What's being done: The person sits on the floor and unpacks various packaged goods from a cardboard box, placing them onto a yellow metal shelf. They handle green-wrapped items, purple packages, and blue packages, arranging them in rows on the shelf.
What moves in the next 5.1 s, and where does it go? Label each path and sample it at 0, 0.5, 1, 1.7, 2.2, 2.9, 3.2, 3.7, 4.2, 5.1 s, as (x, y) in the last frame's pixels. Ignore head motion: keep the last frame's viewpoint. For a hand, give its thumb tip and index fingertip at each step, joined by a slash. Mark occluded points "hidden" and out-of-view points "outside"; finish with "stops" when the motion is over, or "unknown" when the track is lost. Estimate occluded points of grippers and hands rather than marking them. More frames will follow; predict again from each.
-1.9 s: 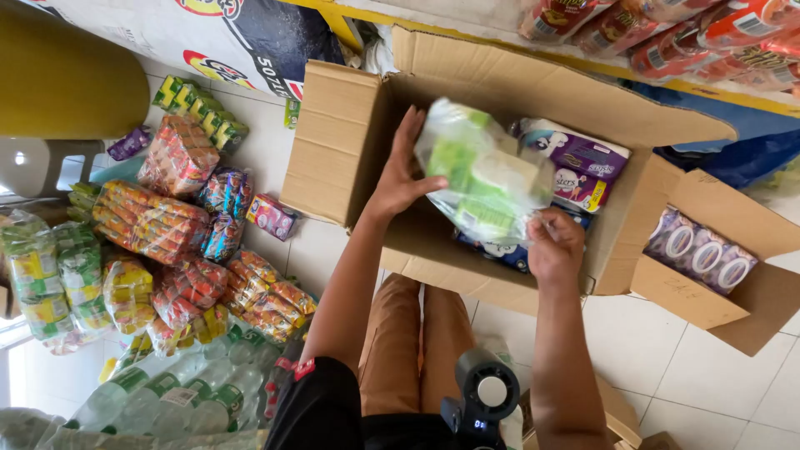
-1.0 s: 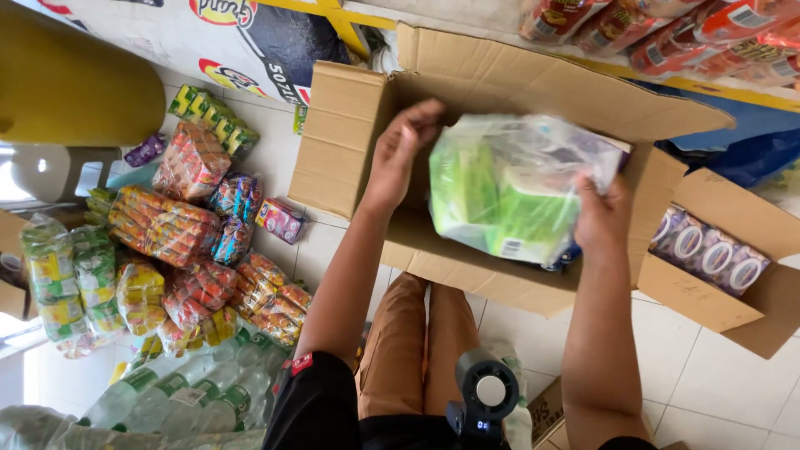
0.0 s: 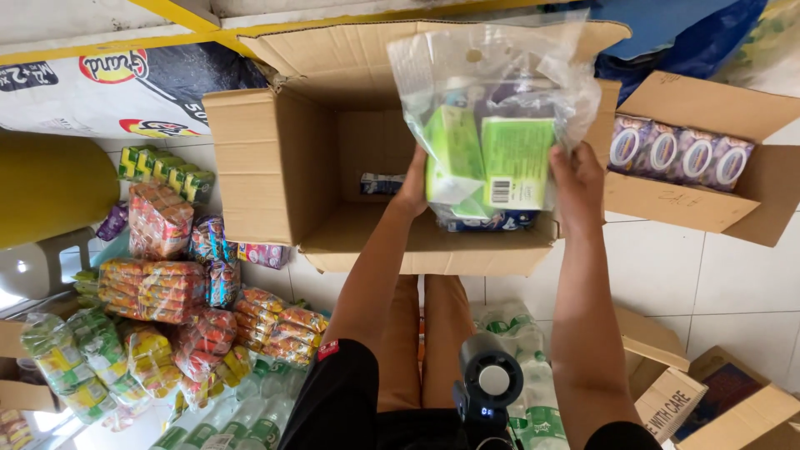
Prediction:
clear plastic bag of green tissue packs: (492, 140) (498, 136) (507, 135) (542, 148) (539, 166) (540, 173) (521, 176) (493, 180) (493, 169) outside
left hand: (424, 142)/(443, 141) (437, 135)/(429, 120) (456, 143)/(448, 117) (507, 169)/(476, 123) (501, 156)/(475, 144) (515, 153)/(497, 125) (497, 156)/(471, 135) (485, 143)/(457, 145) (465, 193)/(439, 185) (150, 194)/(95, 135)
right hand: (555, 149)/(555, 145) (543, 161)/(553, 147) (496, 179)/(588, 130) (592, 113)/(585, 99) (546, 155)/(547, 136) (556, 211)/(614, 153) (546, 192)/(558, 173) (523, 148)/(538, 144) (515, 202)/(529, 181) (346, 139)/(331, 27)

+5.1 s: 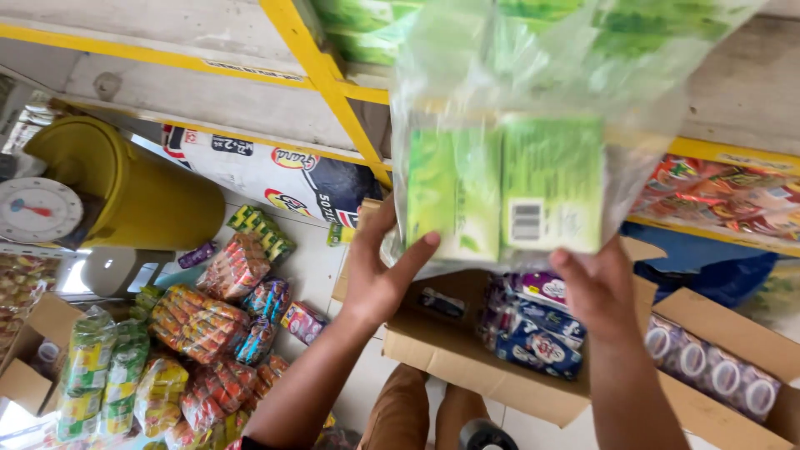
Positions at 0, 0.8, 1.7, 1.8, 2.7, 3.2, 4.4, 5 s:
clear plastic bag of green tissue packs: (512, 156) outside outside outside outside outside outside outside
left hand: (429, 238)/(414, 198) outside (402, 84)/outside (402, 85)/outside (442, 77)/(425, 12) (379, 54)/(422, 19) outside outside
right hand: (556, 253)/(561, 195) outside (446, 65)/outside (442, 66)/outside (500, 48)/outside (492, 9)/outside outside outside

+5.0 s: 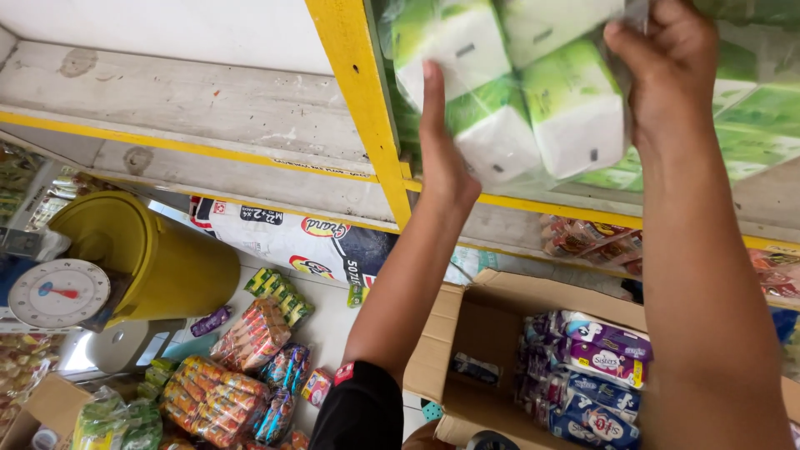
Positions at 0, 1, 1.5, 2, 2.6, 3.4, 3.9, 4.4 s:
clear plastic bag of green tissue packs: (519, 81) (572, 79) (583, 78) (558, 85) (505, 125) (528, 300) (561, 369) (555, 366)
left hand: (427, 70)/(443, 50) (507, 91)/(531, 80) (523, 94)/(552, 87) (466, 128)/(515, 105) (408, 191)/(444, 155) (471, 324)/(476, 285) (523, 340)/(523, 337) (543, 352)/(540, 328)
right hand: (608, 41)/(613, 12) (679, 94)/(719, 65) (726, 81)/(765, 45) (627, 123)/(716, 60) (585, 213)/(597, 218) (577, 334)/(555, 306) (585, 404)/(601, 393) (570, 363)/(597, 362)

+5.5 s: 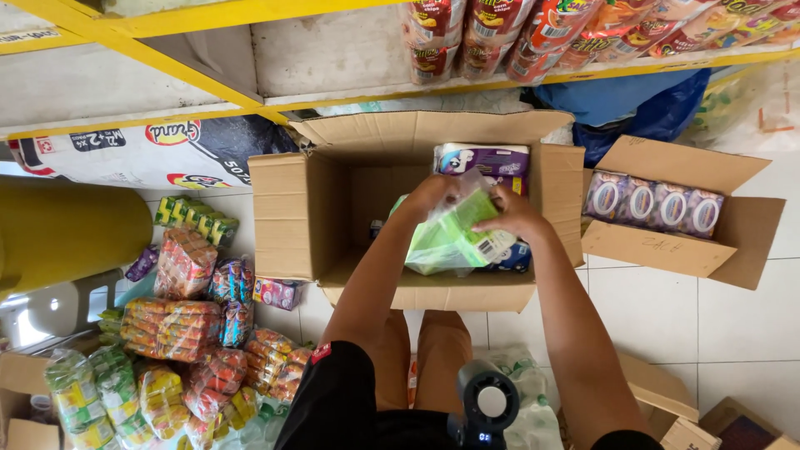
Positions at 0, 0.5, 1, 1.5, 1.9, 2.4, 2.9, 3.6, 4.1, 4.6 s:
clear plastic bag of green tissue packs: (456, 231) (437, 235) (449, 206) (512, 237) (491, 231) (517, 233) (496, 231) stops
green and white tissue pack: hidden (455, 237) (489, 204) (563, 185) (573, 149) (553, 155) (532, 159) (339, 111) outside outside
left hand: (458, 188)/(463, 193) (452, 188)/(448, 195) (468, 157)/(469, 160) (490, 172)/(495, 179) (488, 147)/(474, 133) (531, 220)/(549, 197) (487, 190)/(485, 160) (356, 174)/(303, 120) outside outside
right hand: (471, 229)/(483, 196) (451, 239)/(459, 210) (485, 228)/(508, 180) (574, 208)/(599, 157) (606, 144)/(620, 113) (596, 133)/(581, 127) (567, 132)/(548, 131) (374, 210)/(364, 97) outside outside

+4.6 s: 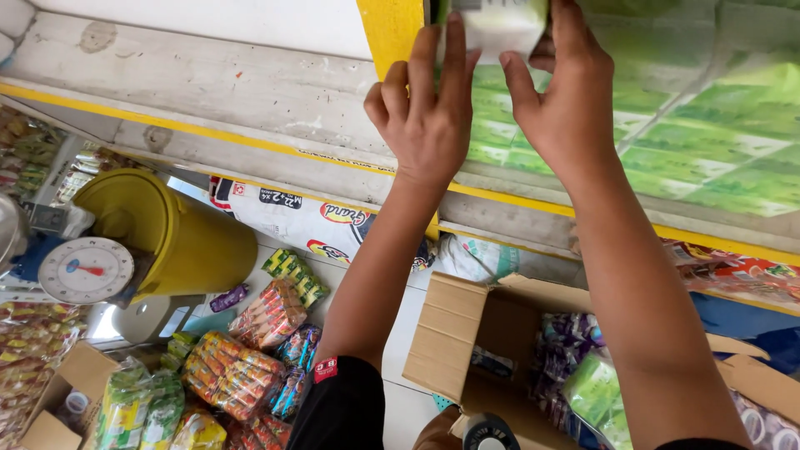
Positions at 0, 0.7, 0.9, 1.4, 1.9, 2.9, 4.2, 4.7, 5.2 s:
clear plastic bag of green tissue packs: (600, 397) (600, 397) (600, 397) (600, 397) (600, 386) (590, 382) (590, 398) (628, 419) (631, 431)
green and white tissue pack: hidden hidden hidden hidden hidden hidden hidden (688, 401) (697, 431)
left hand: (468, 45)/(447, 17) (479, 87)/(478, 46) (517, 166)/(512, 130) (639, 373)/(633, 343) (654, 396)/(612, 354) (660, 436)/(653, 431) (611, 370)/(627, 360) (638, 393)/(653, 369) (645, 403)/(651, 393)
right hand: (509, 57)/outside (543, 55)/(572, 27) (588, 146)/(622, 108) (667, 346)/(666, 336) (708, 377)/(711, 366) (636, 374)/(636, 376) (624, 388)/(614, 364) (696, 425)/(694, 380) (721, 433)/(720, 416)

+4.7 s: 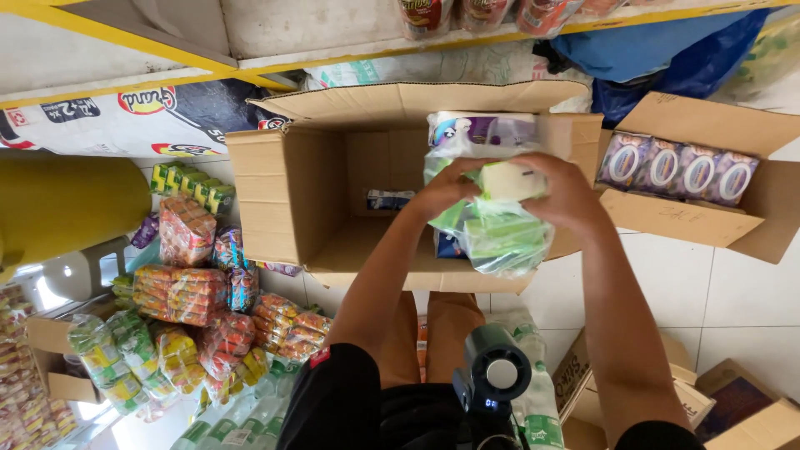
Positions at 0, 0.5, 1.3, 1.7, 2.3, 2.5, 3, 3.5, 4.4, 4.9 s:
clear plastic bag of green tissue packs: (490, 219) (503, 226) (463, 215) (463, 215) (463, 215) (463, 215) (463, 215) (463, 215) (495, 208) (498, 200)
green and white tissue pack: (510, 185) (527, 209) (498, 202) (270, 121) hidden hidden hidden outside hidden hidden
left hand: (478, 195)/(493, 162) (500, 198)/(503, 186) (476, 223)/(469, 172) (294, 217)/(233, 163) outside unknown
right hand: (522, 205)/(512, 160) (546, 202)/(550, 183) (490, 246)/(536, 174) (331, 208)/(344, 116) unknown

